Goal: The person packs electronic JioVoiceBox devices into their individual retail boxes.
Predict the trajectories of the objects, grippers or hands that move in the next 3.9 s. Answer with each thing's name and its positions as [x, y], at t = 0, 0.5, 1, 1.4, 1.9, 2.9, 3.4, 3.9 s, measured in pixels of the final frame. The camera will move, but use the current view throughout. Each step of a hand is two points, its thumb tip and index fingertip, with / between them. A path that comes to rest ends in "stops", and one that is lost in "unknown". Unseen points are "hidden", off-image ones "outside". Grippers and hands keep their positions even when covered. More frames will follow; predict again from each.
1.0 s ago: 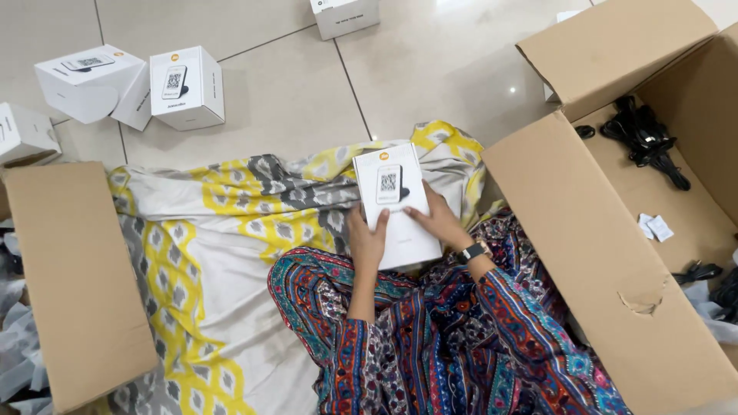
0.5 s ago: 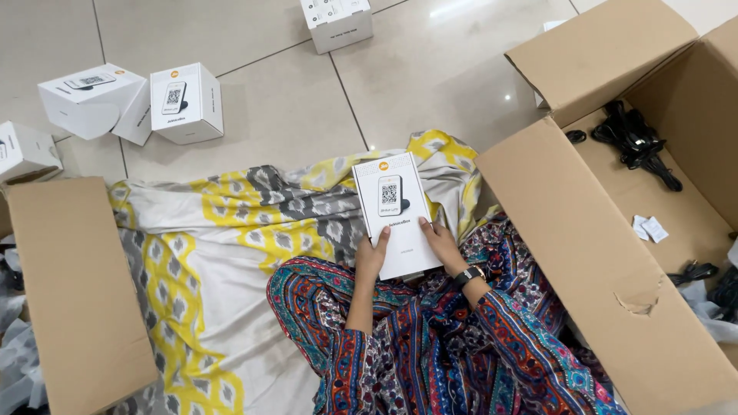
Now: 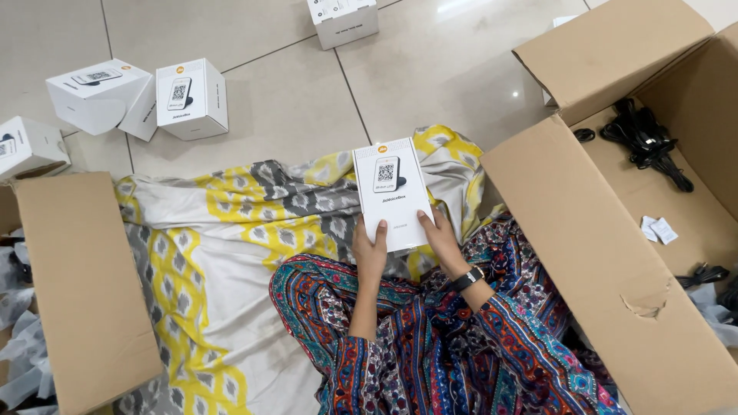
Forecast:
white JioVoiceBox retail box: [392, 195] [391, 182] [385, 174] [400, 185] [397, 222] outside outside outside
left hand: [383, 221]/[363, 212] [374, 206]/[361, 193] [372, 183]/[340, 158] [391, 211]/[365, 188] [370, 229]/[362, 239] outside outside outside
right hand: [420, 211]/[418, 207] [418, 203]/[420, 186] [409, 187]/[420, 167] [414, 224]/[423, 213] [422, 212]/[435, 219] outside outside outside

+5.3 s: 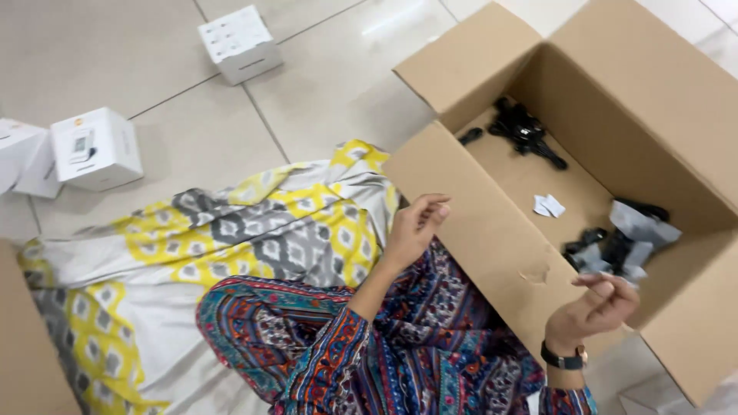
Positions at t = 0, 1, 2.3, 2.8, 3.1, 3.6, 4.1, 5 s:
white JioVoiceBox retail box: [240, 45] [254, 22] [252, 105] [264, 166] [272, 170] [267, 200] [266, 204] [286, 208]
left hand: [446, 210]/[447, 199] [296, 69]/[262, 34] [295, 139]/[266, 108] [300, 202]/[257, 169] [306, 189]/[285, 141] [301, 222]/[291, 175] [299, 221]/[289, 186] [315, 185]/[303, 186]
right hand: [608, 284]/[603, 280] [338, 215]/[344, 159] [319, 139]/[308, 138] [327, 199]/[343, 159] [324, 191]/[330, 139] [325, 218]/[325, 168] [331, 215]/[322, 171] [319, 237]/[327, 204]

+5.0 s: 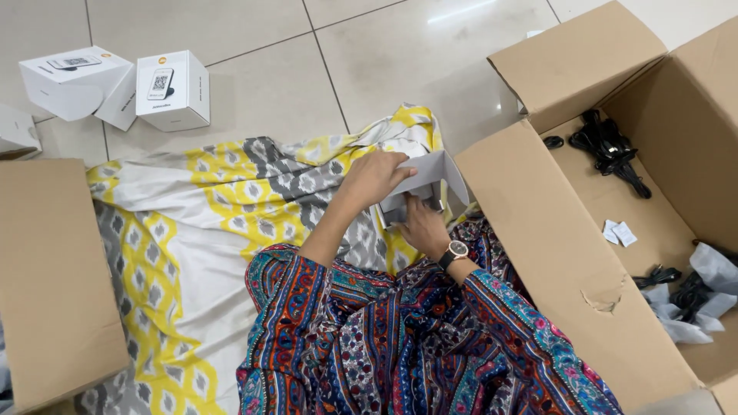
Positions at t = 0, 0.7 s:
white JioVoiceBox retail box: [413, 191] [398, 181]
left hand: [415, 171]/[400, 170] [388, 175]/[374, 146]

